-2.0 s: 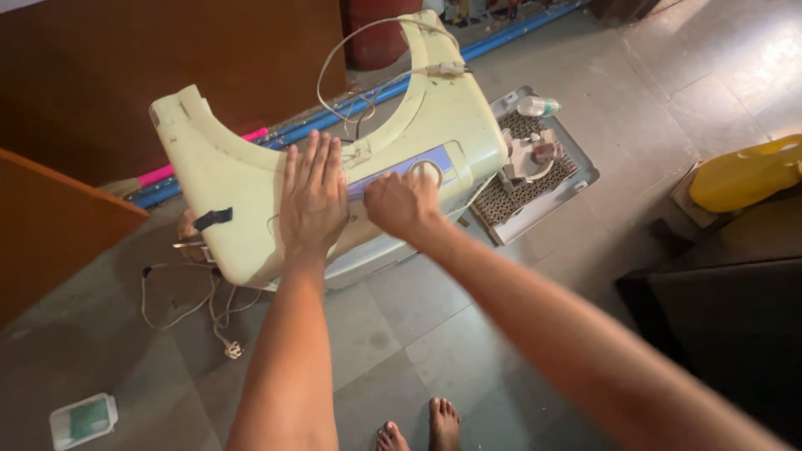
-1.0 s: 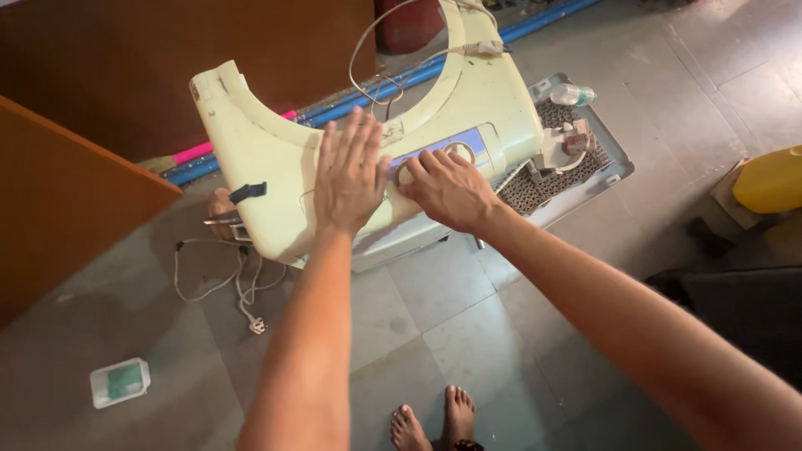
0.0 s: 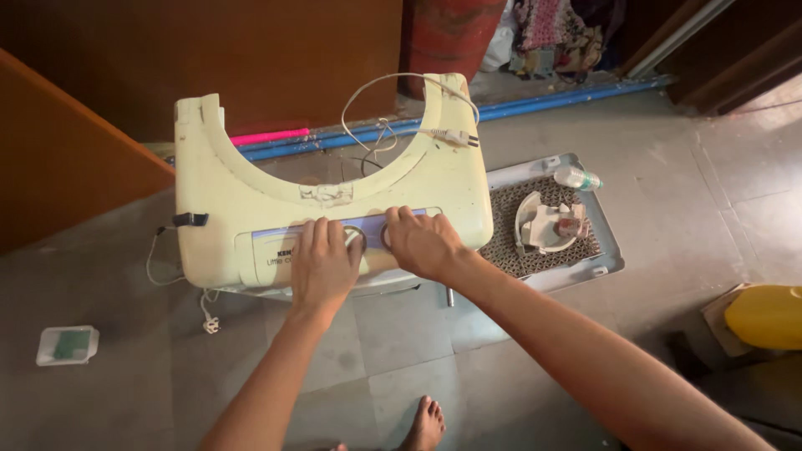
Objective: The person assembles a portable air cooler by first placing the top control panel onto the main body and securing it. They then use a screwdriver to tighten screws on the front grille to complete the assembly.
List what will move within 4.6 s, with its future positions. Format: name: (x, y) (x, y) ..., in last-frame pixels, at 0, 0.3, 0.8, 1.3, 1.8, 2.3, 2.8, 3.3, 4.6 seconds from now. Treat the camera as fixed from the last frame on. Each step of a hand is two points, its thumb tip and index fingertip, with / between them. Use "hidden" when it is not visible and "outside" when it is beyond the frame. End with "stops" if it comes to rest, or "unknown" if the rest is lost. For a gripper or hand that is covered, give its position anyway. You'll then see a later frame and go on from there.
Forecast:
white control knob: (352, 239) (354, 248) (360, 238) (354, 237) (294, 74) stops
white control knob: (396, 234) (396, 241) (403, 233) (396, 231) (349, 67) stops
left hand: (359, 241)/(342, 234) (357, 248)/(339, 240) (362, 250)/(345, 232) (358, 238)/(354, 240) (343, 261)/(303, 207) (314, 287)/(299, 219) (308, 230)/(296, 148) (295, 161)/(281, 78) (285, 125)/(270, 38)
right hand: (397, 237)/(403, 223) (399, 251)/(399, 251) (408, 244)/(410, 240) (397, 229)/(407, 233) (403, 254)/(415, 205) (431, 243)/(413, 200) (423, 214)/(407, 136) (419, 147)/(396, 61) (411, 113)/(389, 26)

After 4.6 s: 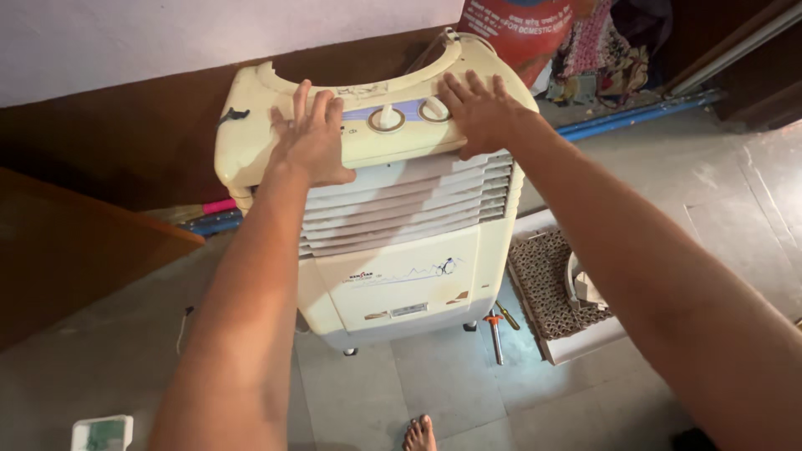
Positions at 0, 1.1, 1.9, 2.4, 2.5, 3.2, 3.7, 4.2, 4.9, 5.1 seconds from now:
grey louvered front grille: (401, 204) (386, 218) (373, 221) (376, 220) (375, 217) (371, 212) (376, 203) (374, 205) (365, 204) (365, 203)
left hand: (347, 178)/(335, 100) (338, 225)/(325, 194) (338, 186)/(313, 135) (344, 210)/(313, 138) (344, 201)/(314, 136) (356, 195)/(318, 135) (366, 197)/(318, 133) (367, 214)/(319, 134) (269, 199)/(237, 192) (249, 194)/(240, 190)
right hand: (464, 160)/(442, 83) (444, 207)/(421, 174) (407, 168)/(399, 125) (407, 169)/(405, 127) (403, 165)/(403, 123) (377, 250)/(389, 198) (373, 259)/(395, 204) (389, 239)/(396, 198) (472, 171)/(479, 165) (470, 160)/(479, 164)

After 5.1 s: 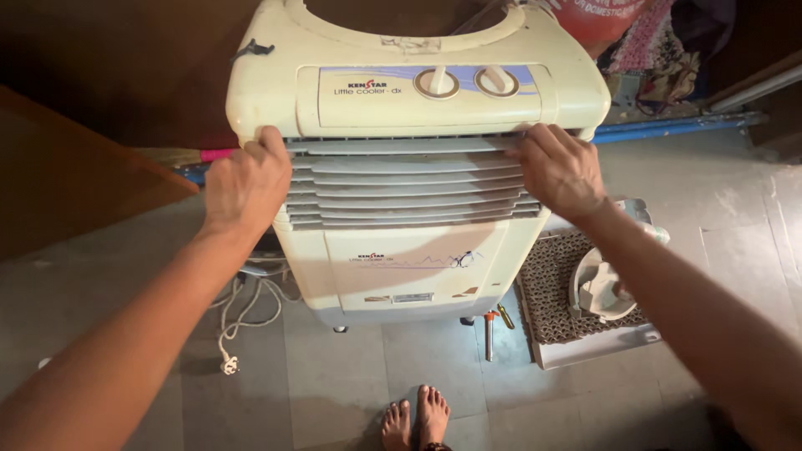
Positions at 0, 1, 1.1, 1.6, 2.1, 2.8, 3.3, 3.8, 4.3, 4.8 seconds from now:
left hand: (265, 151)/(255, 144) (282, 125)/(255, 137) (282, 121)/(260, 138) (316, 160)/(289, 164) (282, 152)/(277, 161) (280, 140)/(262, 145) (281, 128)/(274, 137) (290, 160)/(282, 171) (299, 167)/(278, 177) (286, 170)/(281, 177)
right hand: (514, 147)/(523, 154) (530, 133)/(544, 128) (533, 129)/(542, 126) (524, 148)/(532, 141) (529, 152)/(540, 143) (531, 140)/(545, 134) (529, 127)/(533, 130) (519, 156)/(528, 154) (528, 158)/(536, 156) (529, 152)/(532, 149)

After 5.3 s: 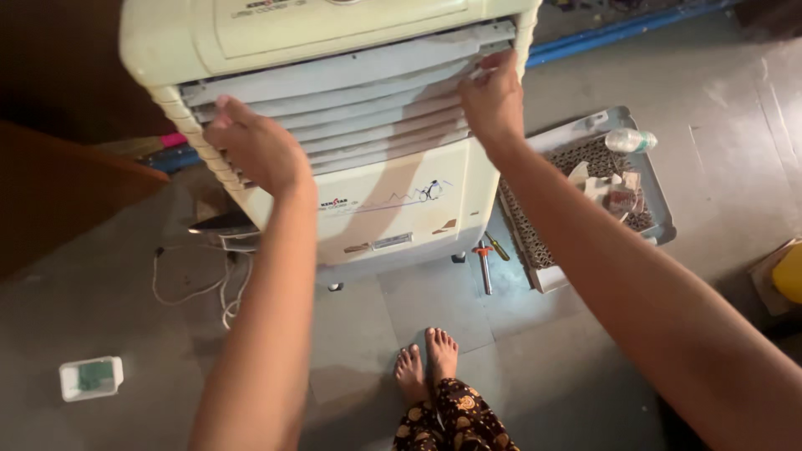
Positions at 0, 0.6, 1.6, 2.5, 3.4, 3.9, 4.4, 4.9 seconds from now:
yellow-handled screwdriver: (499, 248) (499, 248) (499, 248) (500, 268) (500, 254) (359, 184) (312, 141) (290, 123)
grey louvered front grille: (357, 103) (431, 131) stops
left hand: (227, 94)/(239, 110) (512, 209)/(500, 173) (490, 302)/(485, 282) (497, 278)/(496, 273) (477, 217)/(477, 219) (316, 140)/(338, 159) (264, 130)/(247, 109) (269, 119)/(262, 106)
right hand: (470, 83)/(485, 63) (529, 169)/(540, 138) (524, 290)/(518, 271) (497, 287)/(499, 286) (503, 264)/(506, 248) (343, 196)/(366, 174) (320, 170)/(312, 139) (304, 150)/(292, 130)

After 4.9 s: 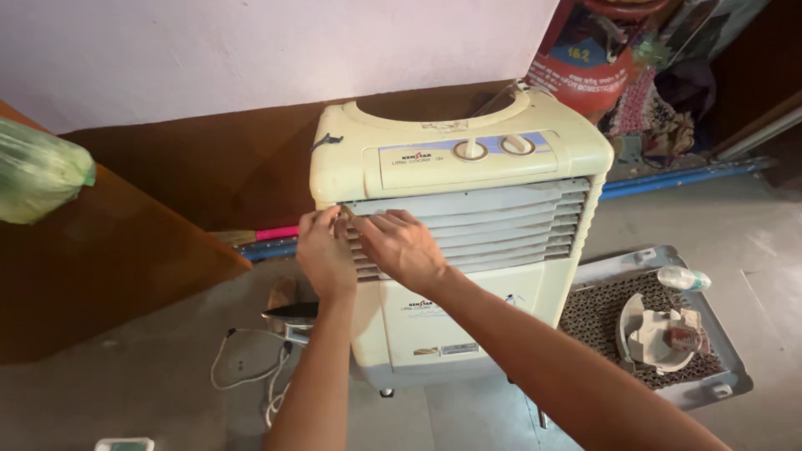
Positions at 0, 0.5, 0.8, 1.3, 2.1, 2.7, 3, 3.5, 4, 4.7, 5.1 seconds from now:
yellow-handled screwdriver: (355, 220) (348, 221) (345, 221) (341, 228) (335, 232) (338, 235) (339, 236) (339, 241) (339, 239) (337, 240) (333, 245)
left hand: (340, 217)/(336, 207) (340, 226)/(339, 206) (343, 226)/(341, 208) (345, 231)/(344, 212) (337, 233)/(342, 211) (319, 252)/(333, 275) (338, 247)/(337, 271) (340, 244)/(329, 262) (347, 243)/(337, 265) (343, 240)/(343, 258) (333, 247)/(342, 262)
right hand: (365, 240)/(359, 226) (349, 219)/(359, 233) (348, 241)/(355, 222) (352, 269)/(353, 244) (344, 285)/(340, 264) (335, 289)/(339, 269) (336, 250)/(340, 267) (335, 263)/(346, 282) (338, 265)/(336, 285) (333, 272)/(337, 286) (327, 272)/(326, 283)

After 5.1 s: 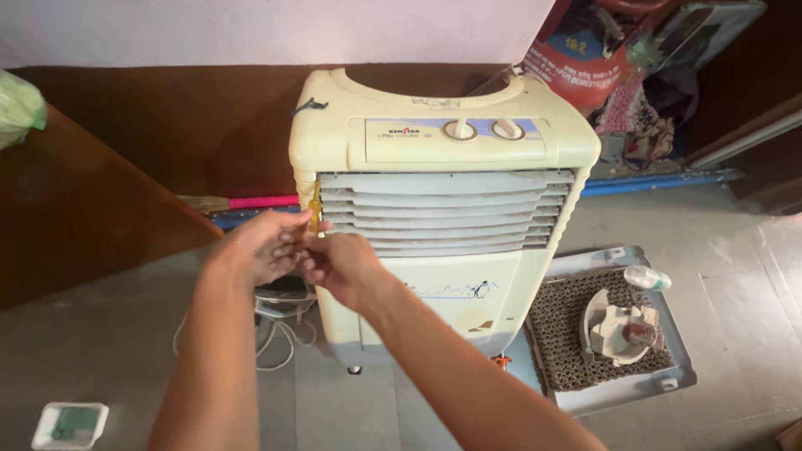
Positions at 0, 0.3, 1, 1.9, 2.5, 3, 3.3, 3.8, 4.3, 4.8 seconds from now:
yellow-handled screwdriver: (315, 212) (321, 207) (321, 203) (322, 202) (319, 207) (366, 201) (472, 203) (535, 203) (544, 210) (540, 190)
grey louvered front grille: (442, 214) (442, 214) (442, 214) (442, 214) (442, 214) (442, 214) (442, 214) (433, 210) (417, 208) (412, 211)
left hand: (314, 214)/(323, 231) (320, 210)/(316, 225) (319, 203)/(321, 218) (329, 200)/(331, 213) (321, 202)/(322, 219) (368, 190)/(371, 209) (463, 191)/(454, 211) (494, 194)/(498, 178) (499, 190)/(508, 167) (498, 192)/(506, 177)
right hand: (307, 239)/(304, 251) (315, 243)/(325, 240) (319, 225)/(325, 240) (326, 243)/(331, 237) (314, 220)/(317, 236) (367, 222)/(379, 210) (466, 227)/(480, 192) (528, 213)/(542, 202) (537, 215)/(549, 203) (539, 207)/(546, 193)

